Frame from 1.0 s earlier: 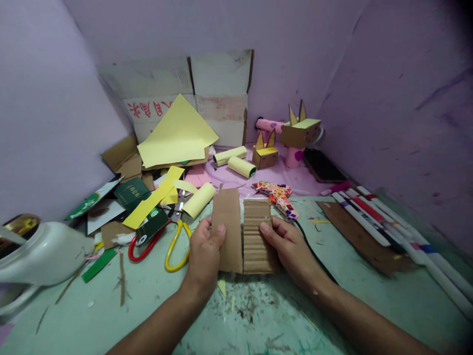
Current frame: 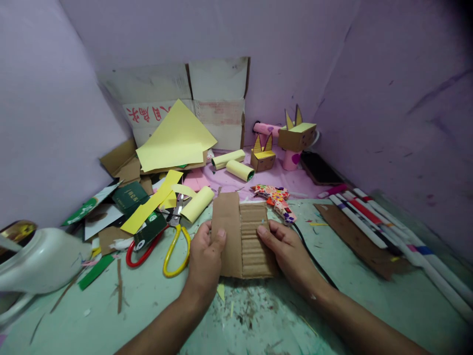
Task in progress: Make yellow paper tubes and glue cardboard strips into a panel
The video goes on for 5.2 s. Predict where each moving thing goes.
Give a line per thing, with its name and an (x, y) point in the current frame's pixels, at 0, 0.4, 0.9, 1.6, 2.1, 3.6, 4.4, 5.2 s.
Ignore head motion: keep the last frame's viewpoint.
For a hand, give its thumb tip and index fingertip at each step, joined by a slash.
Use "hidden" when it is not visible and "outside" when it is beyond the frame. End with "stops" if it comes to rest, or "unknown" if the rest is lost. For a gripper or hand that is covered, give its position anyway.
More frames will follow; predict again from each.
corrugated cardboard strip with shipping label: (256, 240) (258, 240) (261, 243) (264, 245) stops
left hand: (226, 227)/(224, 223) (230, 228)/(226, 224) (234, 229)/(228, 225) (236, 230)/(231, 227) (236, 230)/(231, 227) (238, 233)/(233, 232) stops
right hand: (255, 227)/(254, 233) (255, 226)/(251, 227) (251, 224)/(248, 224) (256, 217)/(251, 214) (256, 216)/(250, 215) (255, 221)/(252, 212) (256, 221)/(252, 213) (256, 221)/(253, 216)

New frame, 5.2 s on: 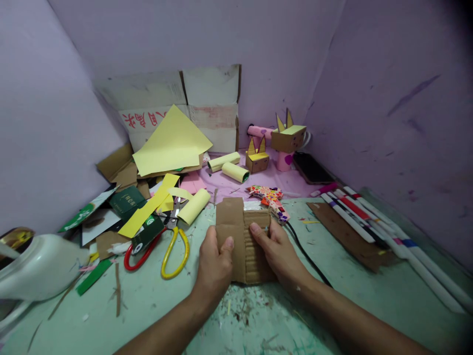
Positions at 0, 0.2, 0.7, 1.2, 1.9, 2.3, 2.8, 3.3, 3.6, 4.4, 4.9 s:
smooth cardboard strip with white and green back: (231, 240) (231, 240) (223, 227) (224, 225) (224, 229) (226, 228) (228, 258) (230, 261) (230, 261) (230, 261) (231, 233)
corrugated cardboard strip with shipping label: (259, 247) (259, 247) (250, 232) (252, 231) (251, 234) (253, 232) (259, 262) (259, 264) (259, 263) (260, 265) (267, 230)
left hand: (232, 236)/(229, 235) (232, 235)/(229, 234) (229, 226)/(223, 217) (233, 229)/(232, 226) (234, 229)/(232, 227) (237, 229)/(235, 226) (235, 227)/(238, 226) (241, 229)/(239, 229) (241, 231)/(239, 230) (240, 232)/(238, 232) (231, 237)/(234, 234)
right hand: (250, 221)/(248, 217) (250, 220)/(248, 214) (245, 239)/(244, 225) (245, 232)/(247, 219) (246, 231)/(248, 222) (248, 228)/(246, 221) (249, 226)/(243, 227) (247, 227)/(241, 227) (246, 227)/(241, 228) (247, 227)/(241, 228) (271, 232)/(272, 233)

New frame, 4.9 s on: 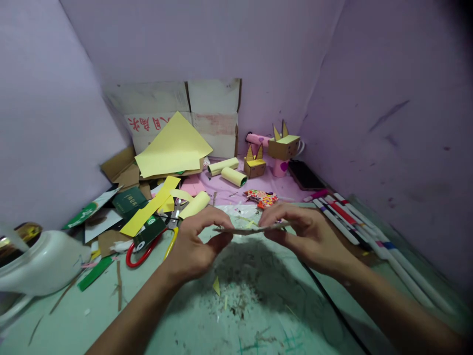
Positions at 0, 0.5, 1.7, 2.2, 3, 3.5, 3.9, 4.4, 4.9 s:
smooth cardboard strip with white and green back: (231, 231) (237, 273) (241, 274) (243, 275) (244, 284) (244, 286) (244, 285) stops
corrugated cardboard strip with shipping label: (262, 229) (259, 258) (270, 276) (271, 282) (273, 290) (273, 289) stops
left hand: (230, 234)/(233, 232) (203, 265)/(220, 262) (215, 286)/(230, 286) (246, 288)/(248, 275) (229, 270)/(226, 279) (230, 270)/(226, 287) (231, 271)/(227, 287) (231, 281)/(233, 270) (231, 321)/(241, 266)
right hand: (266, 230)/(266, 231) (299, 279)/(282, 286) (293, 275)/(278, 276) unknown

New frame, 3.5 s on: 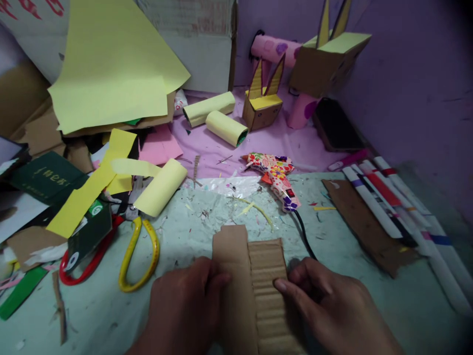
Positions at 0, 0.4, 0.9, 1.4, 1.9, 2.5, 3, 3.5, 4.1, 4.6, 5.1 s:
left hand: (217, 271)/(212, 288) (218, 274)/(213, 291) (218, 293)/(221, 276) (217, 339)/(232, 273) (213, 326)/(243, 283) (212, 325)/(235, 273) (210, 325)/(236, 275) (222, 341)/(239, 273) (222, 348)/(238, 277) (223, 347)/(235, 280) (221, 340)/(235, 276)
right hand: (280, 277)/(291, 293) (280, 280)/(291, 294) (308, 305)/(290, 296) (297, 324)/(279, 279) (292, 322)/(275, 283) (297, 329)/(272, 288) (295, 329)/(270, 288) (285, 331)/(259, 295) (289, 340)/(258, 298) (295, 345)/(259, 298) (289, 347)/(258, 299)

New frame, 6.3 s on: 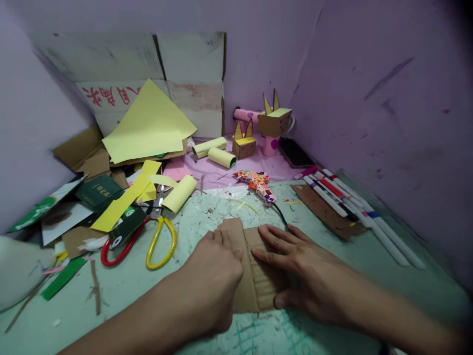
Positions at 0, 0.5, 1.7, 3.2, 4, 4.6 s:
smooth cardboard strip with white and green back: (240, 264) (239, 265) (236, 265) (201, 288) (200, 212) (167, 231)
corrugated cardboard strip with shipping label: (265, 268) (267, 268) (267, 268) hidden (241, 220) (211, 212)
left hand: (223, 299)/(236, 262) (224, 300)/(239, 275) (232, 231)/(223, 223) (208, 257)/(216, 219) (189, 212)/(198, 207) (169, 210)/(176, 196)
right hand: (282, 301)/(251, 251) (275, 285)/(252, 237) (266, 253)/(259, 220) unknown

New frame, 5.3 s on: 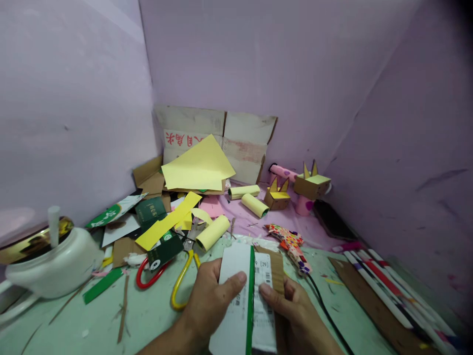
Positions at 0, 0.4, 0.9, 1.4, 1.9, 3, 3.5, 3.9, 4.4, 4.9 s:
smooth cardboard strip with white and green back: (235, 300) (238, 303) (239, 307) (237, 307) (253, 334) (240, 316) (241, 321) (227, 304) (221, 295) (217, 285)
corrugated cardboard strip with shipping label: (268, 301) (269, 304) (271, 309) (272, 308) outside (271, 304) (272, 307) (254, 289) (247, 283) (235, 270)
floral patterned glue gun: (290, 242) (290, 242) (290, 242) (290, 242) (290, 242) (290, 242) (290, 242) (290, 242) (291, 241) (291, 256)
left hand: (254, 274)/(251, 276) (255, 283)/(253, 285) (253, 284)/(253, 293) (258, 283)/(254, 283) (280, 334)/(274, 334) (262, 280)/(252, 284) (257, 282)/(254, 292) (241, 269)/(237, 279) (235, 261)/(232, 269) (220, 253)/(215, 272)
right hand: (260, 285)/(251, 273) (260, 289)/(251, 273) (259, 292)/(251, 282) (270, 288)/(255, 267) (278, 279)/(284, 292) (268, 283)/(253, 268) (261, 284)/(251, 270) (294, 253)/(299, 246) (288, 247)/(298, 260) (286, 277)/(289, 294)

